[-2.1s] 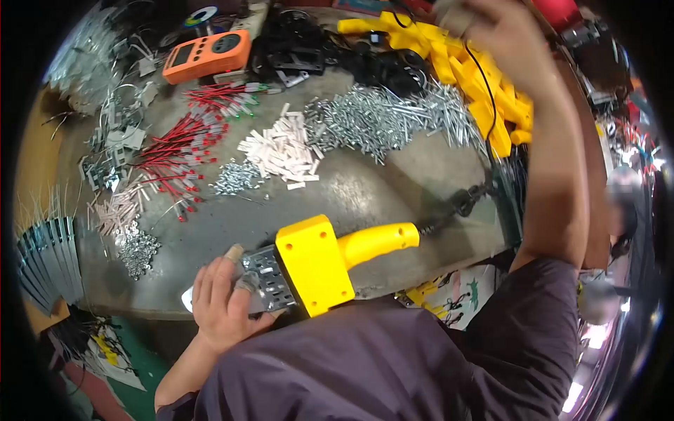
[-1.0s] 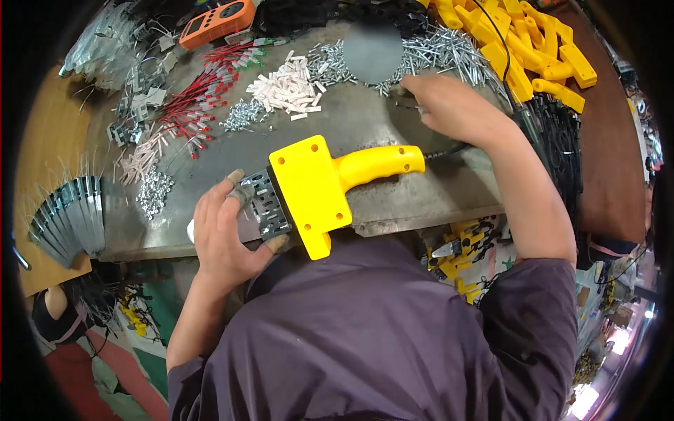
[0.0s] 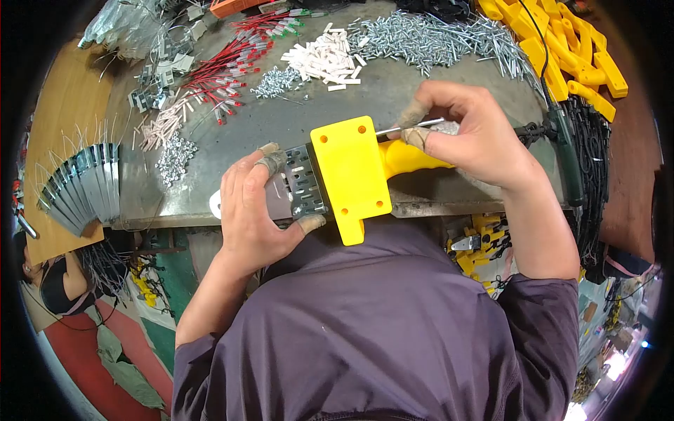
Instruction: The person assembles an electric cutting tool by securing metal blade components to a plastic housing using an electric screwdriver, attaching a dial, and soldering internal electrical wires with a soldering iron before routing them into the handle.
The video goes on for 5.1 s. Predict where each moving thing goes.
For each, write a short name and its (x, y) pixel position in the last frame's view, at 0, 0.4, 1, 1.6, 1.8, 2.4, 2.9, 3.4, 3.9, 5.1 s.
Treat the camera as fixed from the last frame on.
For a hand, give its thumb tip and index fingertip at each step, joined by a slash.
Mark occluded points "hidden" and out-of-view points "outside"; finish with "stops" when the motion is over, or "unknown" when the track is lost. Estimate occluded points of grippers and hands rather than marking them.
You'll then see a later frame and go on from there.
dark green electric screwdriver: (567, 158) (567, 158) (563, 142) (491, 107) (487, 105) (478, 107) (479, 107) (477, 108) (476, 110) (592, 135)
long silver screw: (409, 127) (381, 132) (381, 132) (381, 132) hidden hidden hidden hidden hidden hidden
left hand: (308, 214)/(275, 159) (310, 214)/(276, 159) (306, 209)/(260, 145) (312, 213)/(277, 151) (316, 213)/(279, 152) (318, 216)/(274, 155) (171, 130)/(166, 111) (270, 164)/(261, 135) (285, 166)/(277, 129) (297, 177)/(273, 137)
right hand: (414, 138)/(409, 133) (407, 137)/(386, 104) (564, 163)/(579, 148) (554, 97)/(523, 78) (549, 94)/(520, 79) (537, 91)/(513, 77) (533, 95)/(507, 80) (534, 95)/(508, 82) (534, 98)/(508, 83) (607, 123)/(584, 116)

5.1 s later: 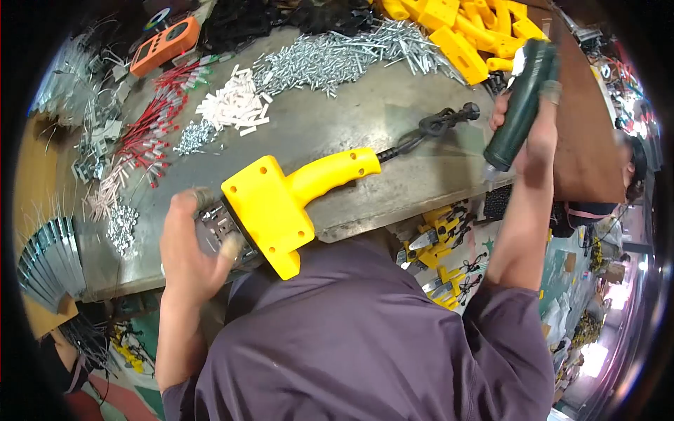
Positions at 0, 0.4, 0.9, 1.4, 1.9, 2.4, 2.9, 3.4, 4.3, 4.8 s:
yellow electric tool with metal blade and cord: (269, 208) (272, 212) (216, 173) (155, 156) (154, 144) (169, 130) (177, 129) (133, 166) (161, 141) (158, 147)
dark green electric screwdriver: (519, 108) (492, 109) hidden hidden hidden hidden hidden (468, 143) stops
round black dial: hidden hidden hidden hidden hidden hidden (307, 12) (183, 183) (169, 110) (156, 133)
left hand: (230, 230)/(200, 197) (247, 269)/(207, 220) (183, 261)/(145, 242) (161, 258)/(130, 233) (169, 250)/(133, 226) (173, 245)/(140, 225) (172, 244)/(142, 222) (166, 224)/(141, 184) (180, 217)/(159, 190) (180, 215)/(160, 193)
right hand: (534, 91)/(507, 92) (472, 111)/(473, 105) unknown

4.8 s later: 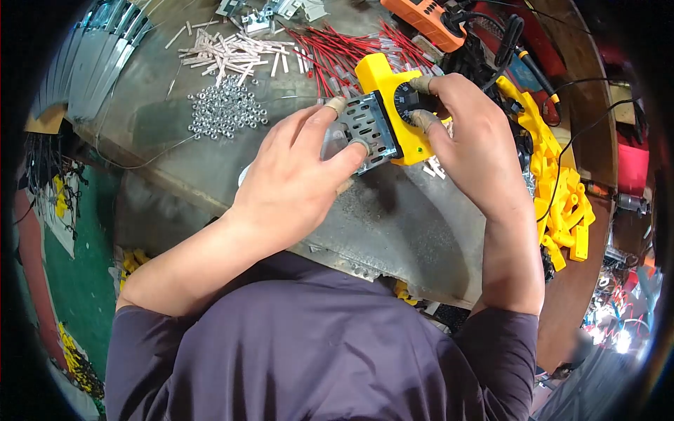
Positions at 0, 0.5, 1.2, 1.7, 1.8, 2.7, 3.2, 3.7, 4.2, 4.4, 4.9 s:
yellow electric tool with metal blade and cord: (398, 116) (397, 118) (397, 124) (403, 130) (405, 131) (413, 121) (408, 124) (406, 107) (409, 123) (403, 122) (399, 125)
round black dial: (411, 103) (409, 105) (412, 107) (413, 112) (417, 122) (483, 115) (455, 135) (430, 165) (437, 96) (416, 111) (409, 110)
left hand: (334, 179)/(354, 150) (333, 179)/(353, 150) (332, 178)/(356, 151) (334, 182)/(356, 153) (335, 181)/(356, 154) (335, 181)/(360, 152) (342, 179)/(363, 144) (404, 165)/(399, 114) (337, 180)/(350, 138) stops
right hand: (437, 121)/(429, 91) (435, 118)/(425, 92) (422, 118)/(422, 92) (431, 111)/(422, 89) (436, 119)/(406, 106) (513, 131)/(489, 79) (495, 124)/(456, 95) (464, 173)/(442, 118) (449, 106)/(442, 71) (439, 121)/(426, 90) (423, 120)/(412, 102)

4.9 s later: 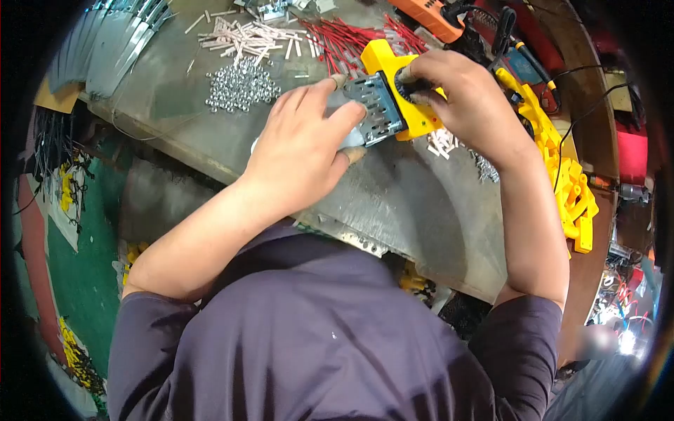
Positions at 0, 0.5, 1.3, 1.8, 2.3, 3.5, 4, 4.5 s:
yellow electric tool with metal blade and cord: (403, 97) (407, 104) (409, 100) (416, 97) (433, 151) (423, 204) stops
round black dial: (412, 84) (411, 90) (414, 85) (419, 88) (437, 141) (433, 190) stops
green dot sticker sheet: (313, 231) (313, 231) (313, 231) (313, 231) (313, 231) (313, 231) (312, 247) (314, 241)
left hand: (344, 149)/(358, 110) (346, 149)/(358, 113) (346, 151)/(359, 116) (345, 156)/(363, 114) (337, 175)/(358, 115) (305, 258)/(290, 199) (298, 234)/(287, 196) (371, 211)/(402, 149)
right hand: (425, 95)/(415, 78) (423, 97)/(411, 78) (421, 97)/(425, 71) (447, 33)/(452, 11) (592, 124)/(596, 109) (334, 267)/(339, 251) (461, 236)/(488, 206) (461, 189)/(468, 159)

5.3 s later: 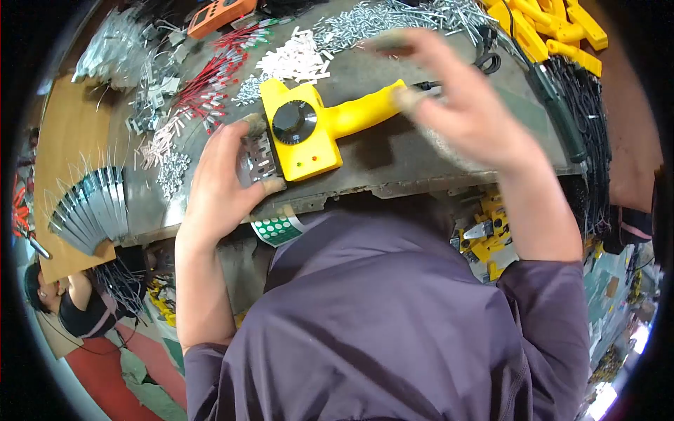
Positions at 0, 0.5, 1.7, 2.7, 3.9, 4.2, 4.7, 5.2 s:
yellow electric tool with metal blade and cord: (300, 132) (221, 206) (239, 364) (225, 360) hidden hidden hidden hidden
round black dial: (294, 122) (192, 193) hidden hidden hidden hidden hidden hidden
metal blade with two white wires: hidden hidden hidden hidden (114, 193) (117, 182) (240, 153) (274, 151)
black plastic spacer plate: hidden hidden hidden hidden hidden hidden (303, 19) (306, 136)
left hand: (269, 182)/(248, 127) (178, 288)/(150, 238) (233, 371)/(232, 374) (217, 376)/(220, 381) (105, 202)/(87, 207) (125, 201)/(97, 200) (225, 196)/(198, 154) (254, 192)/(241, 138)
right hand: (407, 98)/(381, 48) (502, 19)/outside (184, 186)/(163, 182) (178, 140)/(163, 139) (287, 103)/(272, 81) outside (319, 57)/(323, 32) (335, 169)/(304, 85)

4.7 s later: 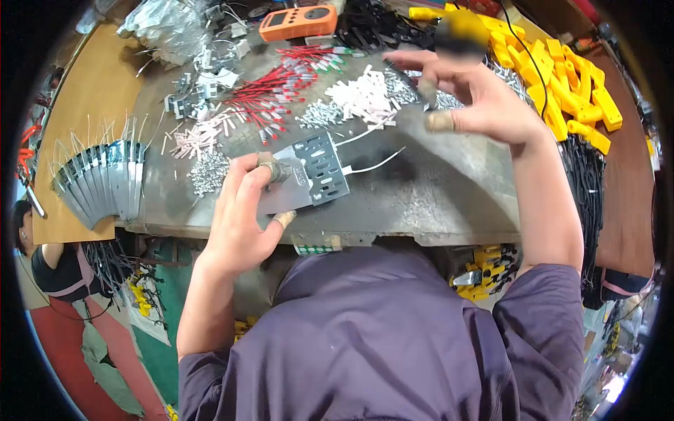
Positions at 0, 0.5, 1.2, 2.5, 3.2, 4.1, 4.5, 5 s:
metal blade with two white wires: (305, 177) (338, 183) (350, 188) (300, 193) stops
black plastic spacer plate: (430, 89) (390, 184) (391, 181) hidden (393, 201) (393, 201) hidden hidden
yellow plastic housing half: hidden hidden hidden (439, 153) (378, 157) (367, 171) (376, 194) (392, 192)
left hand: (280, 215)/(273, 167) (313, 218)/(318, 165) (374, 214)/(368, 141) (435, 190)/(436, 154) (359, 192)/(372, 136) (337, 197)/(360, 153) (365, 198)/(363, 162) (382, 199)/(389, 166)
right hand: (429, 126)/(429, 99) (399, 215)/(392, 136) (562, 94)/(561, 74) (425, 253)/(434, 216) (507, 105)/(519, 97) (507, 94)/(508, 86) (506, 89)/(505, 74) (604, 180)/(603, 151)

